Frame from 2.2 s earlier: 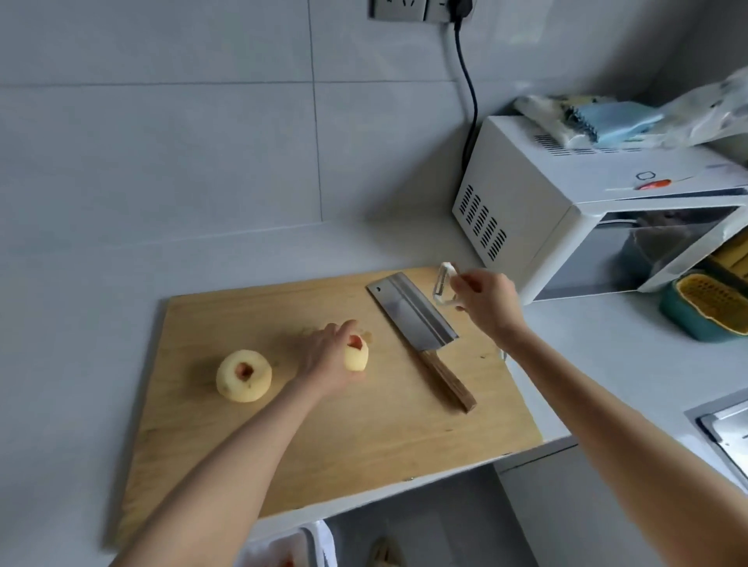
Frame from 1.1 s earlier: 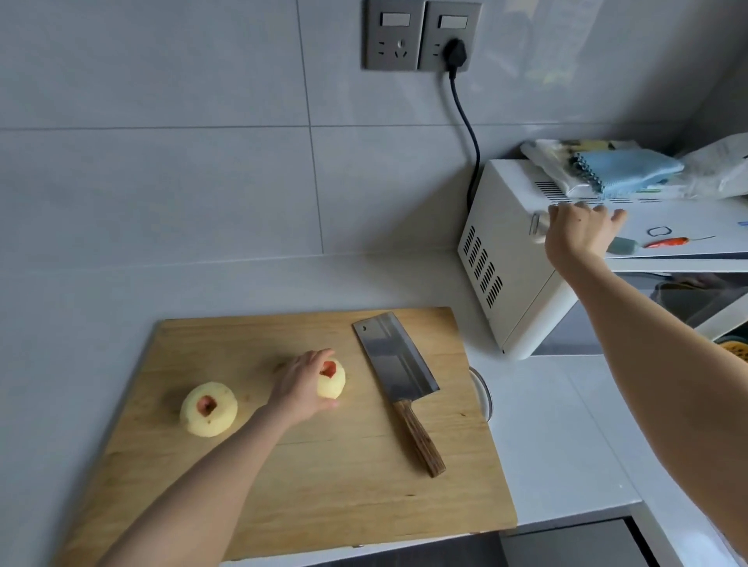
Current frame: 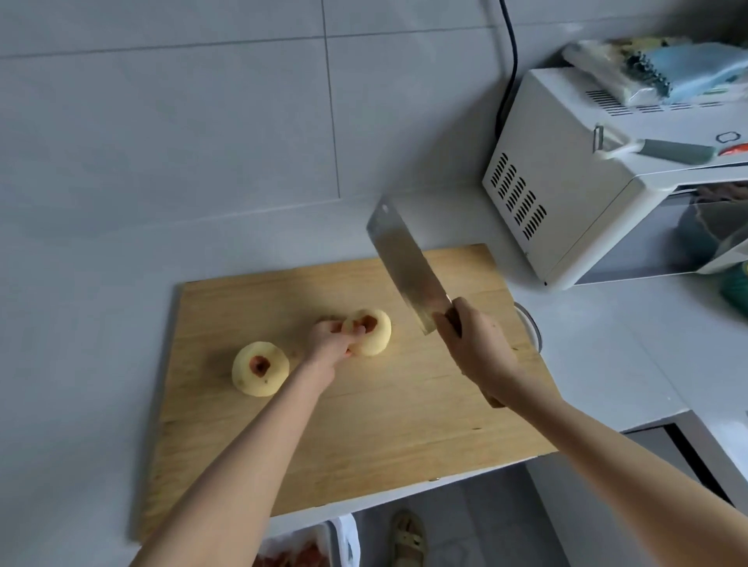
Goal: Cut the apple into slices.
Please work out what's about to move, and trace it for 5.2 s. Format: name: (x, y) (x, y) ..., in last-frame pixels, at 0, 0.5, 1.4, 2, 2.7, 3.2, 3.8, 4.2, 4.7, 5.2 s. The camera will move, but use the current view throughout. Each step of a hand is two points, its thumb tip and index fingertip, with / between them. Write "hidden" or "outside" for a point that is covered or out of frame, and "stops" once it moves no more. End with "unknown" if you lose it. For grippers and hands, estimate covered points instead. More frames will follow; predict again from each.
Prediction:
cleaver with wooden handle: (428, 292) (378, 316) (374, 315) (368, 317) (364, 334) (385, 336) (406, 328) (394, 330) (394, 333) (392, 326)
peeled apple: (368, 332) (363, 334) (364, 333) (362, 333) (354, 338) (359, 337) (351, 340) (338, 349) (339, 350) (342, 344)
left hand: (363, 330)/(352, 324) (368, 331)/(354, 324) (370, 332)/(354, 322) (367, 335)/(354, 325) (350, 349)/(344, 333) (361, 334)/(347, 330) (345, 332)/(355, 332) (351, 337)/(354, 334) (356, 338)/(358, 343) (361, 332)/(359, 336)
right hand: (435, 314)/(445, 326) (388, 330)/(396, 337) (386, 327)/(384, 329) (382, 336)/(376, 330) (379, 354)/(373, 345) (390, 350)/(392, 361) (415, 352)/(414, 359) (407, 352)/(405, 363) (406, 352)/(407, 365) (403, 348)/(404, 360)

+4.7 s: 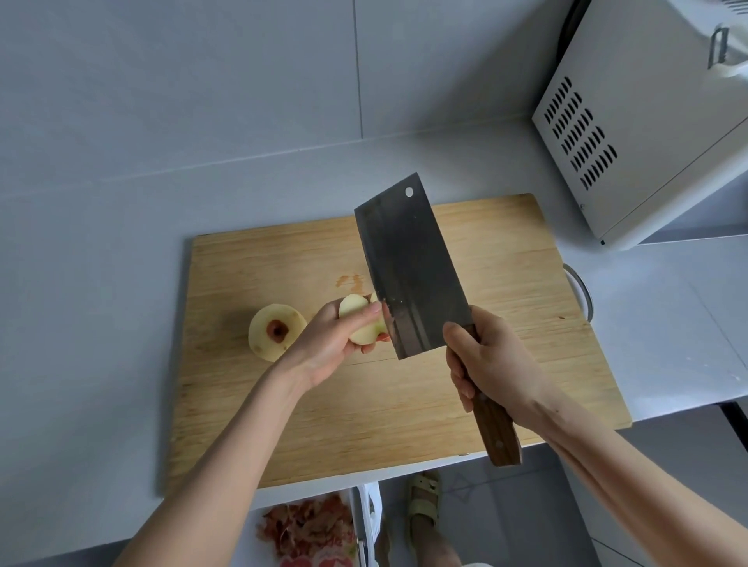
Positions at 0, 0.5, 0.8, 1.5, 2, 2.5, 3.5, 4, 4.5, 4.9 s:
cleaver with wooden handle: (428, 302) (425, 294) (427, 294) (431, 290) (443, 263) (486, 214) (387, 308) (392, 314) (375, 325) (374, 324)
peeled apple: (363, 319) (367, 312) (372, 313) (383, 315) (390, 292) (363, 283) (388, 285) (391, 297) (389, 307) (389, 310)
left hand: (383, 306)/(385, 311) (389, 300)/(386, 303) (394, 303)/(390, 305) (408, 306)/(409, 305) (414, 287)/(421, 292) (365, 265)/(378, 267) (391, 318)/(396, 264) (395, 325)/(402, 273) (384, 330)/(400, 286) (381, 334)/(397, 288)
right hand: (443, 325)/(444, 341) (439, 320)/(440, 335) (444, 320)/(444, 334) (449, 311)/(445, 320) (463, 273)/(464, 278) (495, 230)/(507, 237) (445, 339)/(452, 344) (444, 351)/(453, 354) (433, 371)/(436, 366) (429, 369)/(432, 363)

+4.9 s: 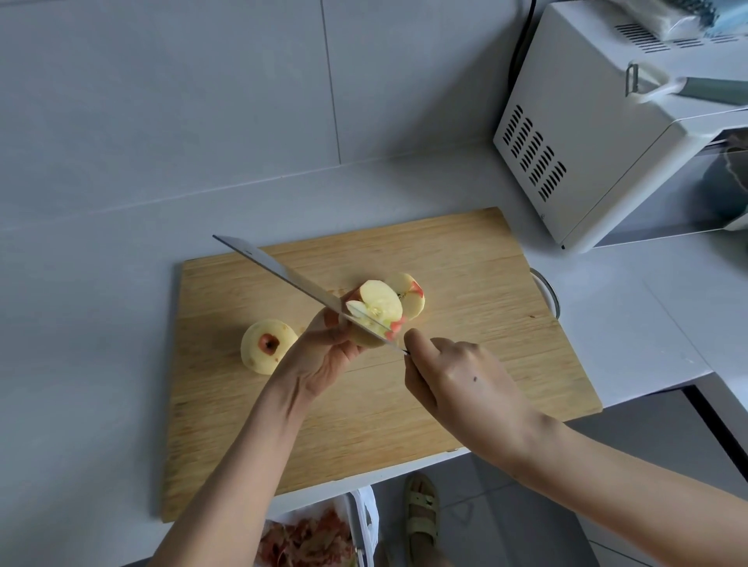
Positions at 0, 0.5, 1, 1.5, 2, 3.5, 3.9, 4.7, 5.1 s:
cleaver with wooden handle: (360, 324) (363, 323) (363, 314) (381, 306) (364, 319) (415, 309) (414, 309) (421, 299) (421, 304)
peeled apple: (373, 311) (378, 312) (377, 305) (391, 309) (377, 315) (359, 309) (352, 311) stops
left hand: (366, 331)/(378, 293) (374, 316)/(391, 295) (371, 299)/(394, 287) (387, 314)/(399, 288) (380, 322)/(399, 285) (377, 292)/(375, 284) (370, 311)/(365, 288) (367, 292)/(363, 278) (370, 301)/(377, 283)
right hand: (412, 362)/(413, 354) (417, 355)/(418, 351) (418, 349)/(422, 350) (430, 351)/(437, 353) (419, 362)/(425, 359) (425, 336)/(425, 346) (425, 334)/(430, 343) (431, 327)/(435, 336) (430, 323)/(446, 330)

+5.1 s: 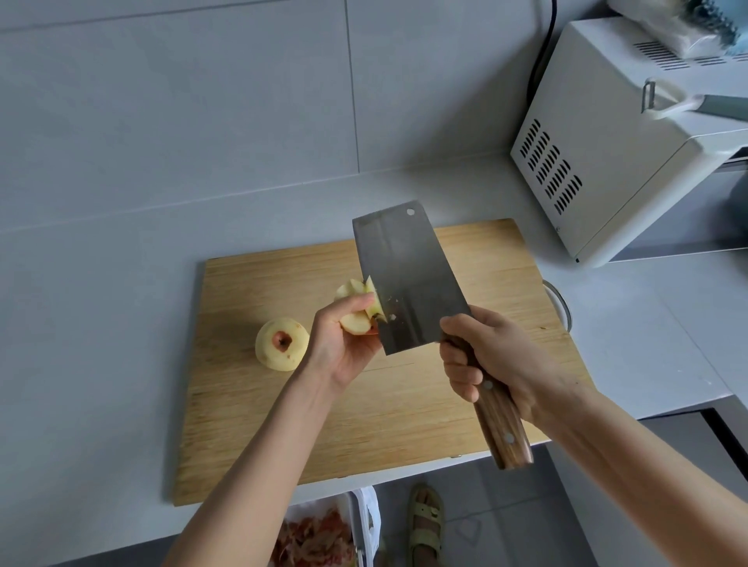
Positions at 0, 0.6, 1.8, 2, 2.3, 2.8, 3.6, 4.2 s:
cleaver with wooden handle: (428, 307) hidden (537, 356) (551, 325) (533, 321) (521, 317) (521, 315) (499, 314)
peeled apple: (361, 309) (310, 403) (463, 357) (477, 331) (476, 328) (478, 329) stops
left hand: (379, 302)/(387, 286) (341, 404)/(332, 379) (490, 388)/(464, 330) (504, 351)/(468, 305) (486, 328)/(461, 298) (475, 326)/(467, 311) (489, 326)/(484, 322) (487, 327)/(480, 326)
right hand: (436, 326)/(451, 333) (410, 397)/(422, 409) (555, 378)/(553, 392) (568, 343)/(570, 353) (551, 335)/(549, 342) (541, 337)/(560, 352) (545, 336)/(564, 347) (524, 335)/(530, 349)

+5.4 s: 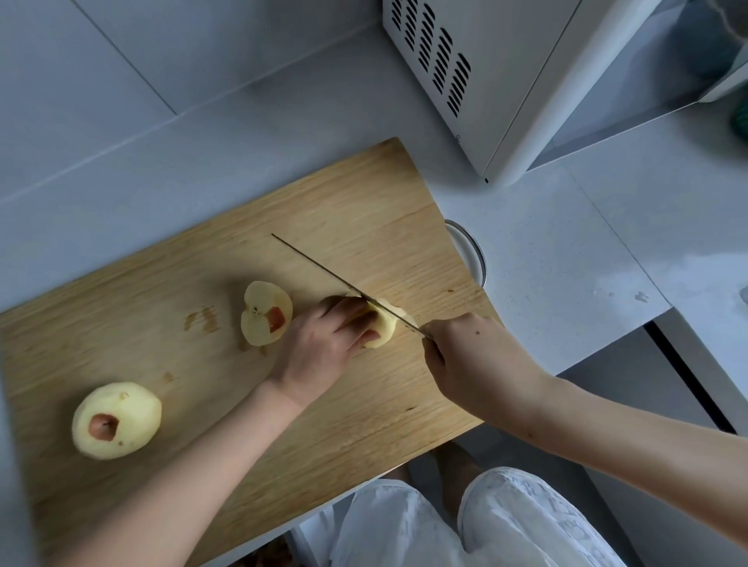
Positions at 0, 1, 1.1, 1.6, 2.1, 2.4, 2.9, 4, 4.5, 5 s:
cleaver with wooden handle: (392, 313) (396, 296) (391, 305) (375, 305) (391, 303) (382, 312) (386, 293) (369, 306) (392, 310) (385, 315)
right hand: (426, 333)/(443, 359) (429, 317)/(449, 344) (429, 324)/(453, 352) (408, 322)/(419, 343) (427, 319)/(446, 350) (419, 331)/(438, 357) (412, 312)/(421, 335) (405, 324)/(413, 346) (429, 329)/(445, 359) (420, 330)/(436, 361)

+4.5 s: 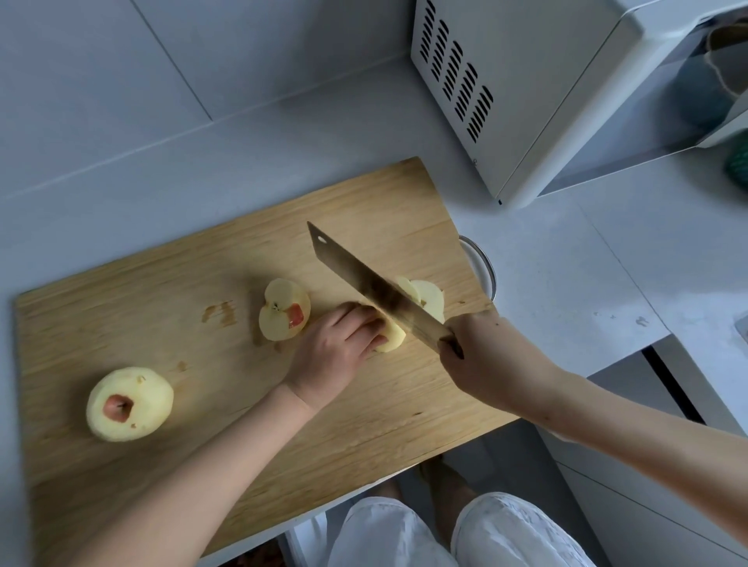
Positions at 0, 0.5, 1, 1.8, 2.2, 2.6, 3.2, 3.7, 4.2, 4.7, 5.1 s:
cleaver with wooden handle: (409, 313) (403, 317) (401, 308) (398, 318) (397, 310) (409, 310) (391, 317) (386, 317) (388, 317) (392, 311) (392, 327)
left hand: (382, 330)/(377, 323) (383, 330)/(376, 323) (379, 328)/(377, 322) (383, 331)/(375, 325) (380, 327)/(379, 324) (379, 332)/(372, 329) (380, 331)/(375, 326) (380, 331)/(375, 328) (379, 329)/(374, 328) (390, 307)/(373, 293) (397, 291)/(402, 290)
right hand: (444, 333)/(458, 362) (436, 334)/(449, 363) (423, 325)/(431, 351) (428, 335)/(443, 360) (420, 330)/(429, 354) (442, 331)/(459, 359) (422, 336)/(434, 360) (418, 338)/(428, 356) (405, 336)/(432, 350) (418, 336)/(441, 350) (428, 348)/(418, 335)

